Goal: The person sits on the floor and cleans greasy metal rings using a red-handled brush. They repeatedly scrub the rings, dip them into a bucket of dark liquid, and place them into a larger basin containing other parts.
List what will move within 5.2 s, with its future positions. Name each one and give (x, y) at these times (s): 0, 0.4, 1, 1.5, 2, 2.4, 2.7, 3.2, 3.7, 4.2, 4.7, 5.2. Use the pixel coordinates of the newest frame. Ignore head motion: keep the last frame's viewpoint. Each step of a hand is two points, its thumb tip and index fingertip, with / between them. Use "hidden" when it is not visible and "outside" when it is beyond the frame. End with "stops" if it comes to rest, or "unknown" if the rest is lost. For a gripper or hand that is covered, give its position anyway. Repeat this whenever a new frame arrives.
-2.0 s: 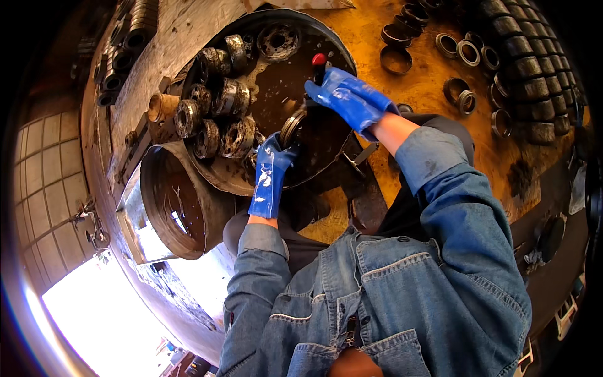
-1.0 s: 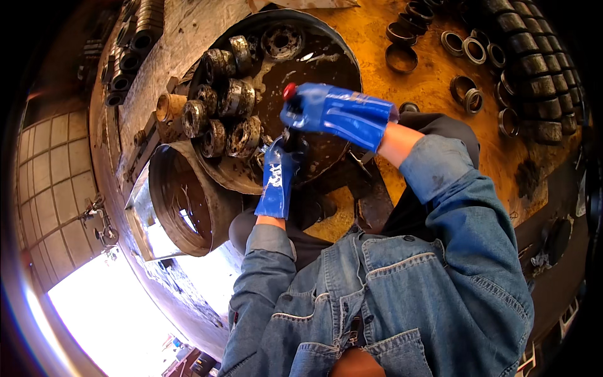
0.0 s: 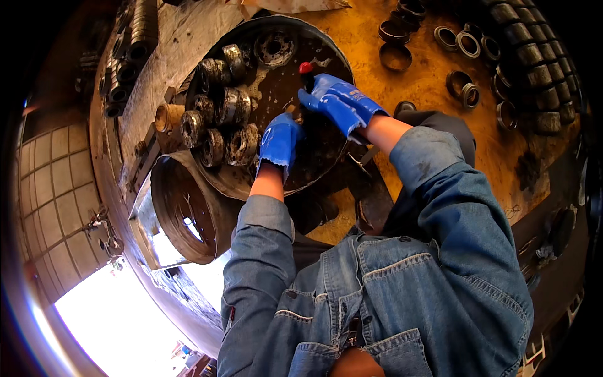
red-tipped brush: (309, 89) (289, 95) (276, 128) (303, 92) (290, 91) (289, 97) (288, 101) (281, 98) (309, 98) (268, 107) (311, 117) (321, 135)
shiny silver metal ring: (294, 117) (289, 136) (281, 153) (293, 125) (296, 136) (292, 135) (288, 135) (282, 141) (260, 137) (274, 144) (256, 136) (255, 134)
left hand: (301, 131)/(290, 122) (300, 144)/(294, 139) (298, 145)/(293, 140) (301, 134)/(287, 126) (299, 147)/(293, 138) (301, 146)/(296, 139) (300, 143)/(294, 138) (293, 146)/(290, 135) (254, 138)/(258, 138) (266, 138)/(268, 136) (254, 136)/(257, 134) (247, 132)/(252, 128)
right hand: (300, 95)/(309, 94) (280, 110)/(290, 105) (273, 129)/(285, 121) (298, 99)/(308, 100) (281, 106)/(290, 100) (279, 103)/(282, 101) (284, 109)/(290, 103) (272, 105)/(285, 106) (299, 102)/(308, 103) (260, 115)/(272, 113) (302, 125)/(312, 120) (313, 135)/(318, 132)

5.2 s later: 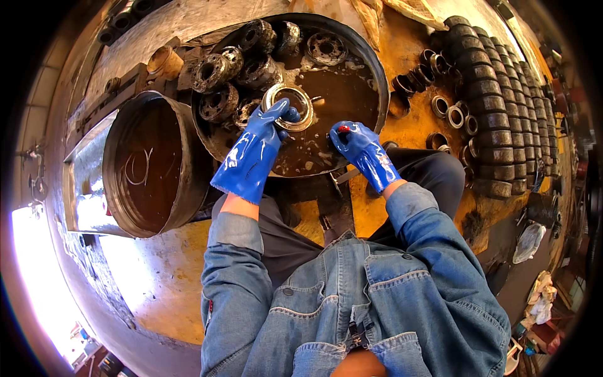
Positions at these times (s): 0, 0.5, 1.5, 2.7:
red-tipped brush: (340, 137) (343, 133) (349, 132) (357, 134)
shiny silver metal ring: (287, 107) (281, 106) (170, 127) (163, 172)
left hand: (283, 100)/(285, 100) (268, 97)/(273, 97) (163, 123)/(166, 117) (171, 185)/(174, 170)
right hand: (334, 134)/(336, 133) (337, 133)/(340, 130) (341, 130)/(343, 128) (348, 131)/(346, 128)

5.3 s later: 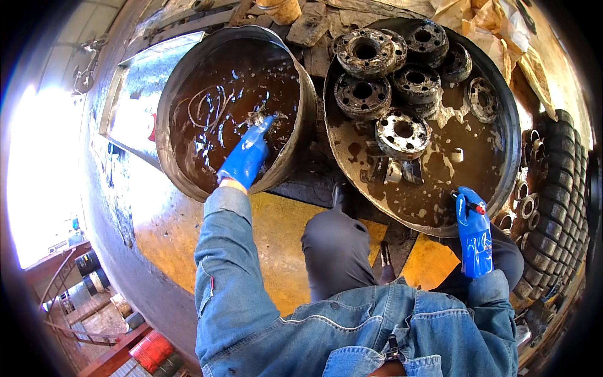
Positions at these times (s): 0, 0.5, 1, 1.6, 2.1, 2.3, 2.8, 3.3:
red-tipped brush: (469, 204) (470, 203) (468, 202) (469, 203) (465, 200) (463, 198) (456, 193) (471, 202)
shiny silver metal ring: hidden hidden (264, 138) (261, 119) (257, 120) (250, 116) (246, 123) (290, 121)

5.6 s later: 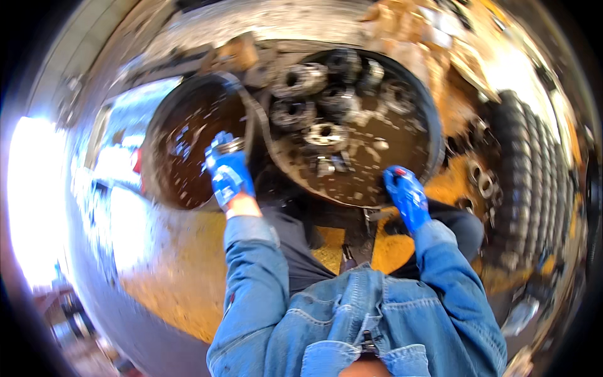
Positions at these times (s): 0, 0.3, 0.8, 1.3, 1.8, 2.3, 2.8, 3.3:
red-tipped brush: (396, 176) (386, 176) (380, 174) (381, 175) (383, 175) (383, 175) (380, 174) (378, 171)
shiny silver metal ring: (229, 146) (215, 150) stops
left hand: (226, 147)/(222, 143) (222, 151)/(215, 137) (221, 149)/(211, 139) (225, 148)/(213, 138) (221, 147)/(210, 137) (221, 148)/(214, 138) (216, 148)/(208, 143) (224, 142)/(219, 137)

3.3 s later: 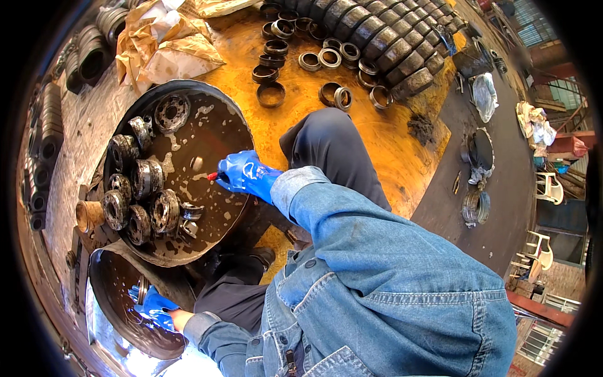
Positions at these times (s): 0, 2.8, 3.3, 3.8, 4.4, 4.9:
red-tipped brush: (222, 176) hidden hidden (218, 184) (210, 192) (202, 199)
shiny silver metal ring: (141, 290) (111, 257) (110, 271) (185, 146) (326, 41) (340, 65)
left hand: (139, 285)/(136, 284) (132, 286)/(131, 277) (118, 286)/(117, 277) (172, 118)/(187, 107) (339, 28)/(332, 24) (215, 98)/(215, 97)

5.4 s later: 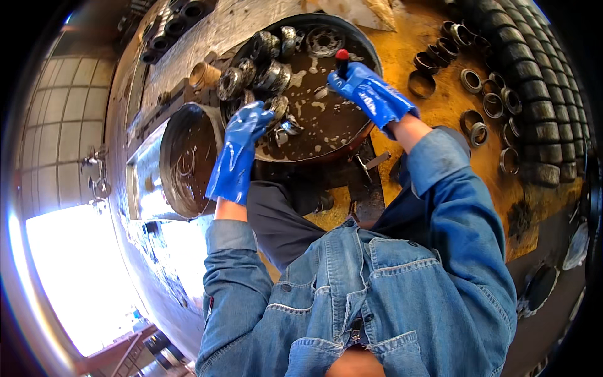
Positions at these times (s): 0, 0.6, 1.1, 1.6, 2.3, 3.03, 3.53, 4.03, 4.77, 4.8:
red-tipped brush: (342, 72) (354, 50) (346, 58) (348, 58) (351, 57) (348, 84) (332, 80) (325, 93) (342, 87) (338, 93)
greasy brown metal ring: hidden hidden hidden hidden (318, 146) (321, 110) (316, 121) (317, 127) (337, 120) (336, 121)
left hand: (256, 106)/(260, 103) (320, 145)/(311, 133) (324, 148)/(323, 140) (317, 149)/(323, 144) (314, 151)/(317, 141) (309, 108)/(305, 98) (301, 120)/(300, 112) (302, 118)/(304, 113) (315, 113)/(318, 109) (312, 115)/(315, 110)
right hand: (331, 77)/(338, 81) (340, 53)/(347, 60) (335, 60)/(345, 68) (338, 61)/(347, 67) (338, 63)/(346, 68) (347, 89)/(353, 88) (317, 84)/(318, 89) (319, 94)/(323, 103) (326, 95)/(331, 100) (321, 99)/(327, 105)

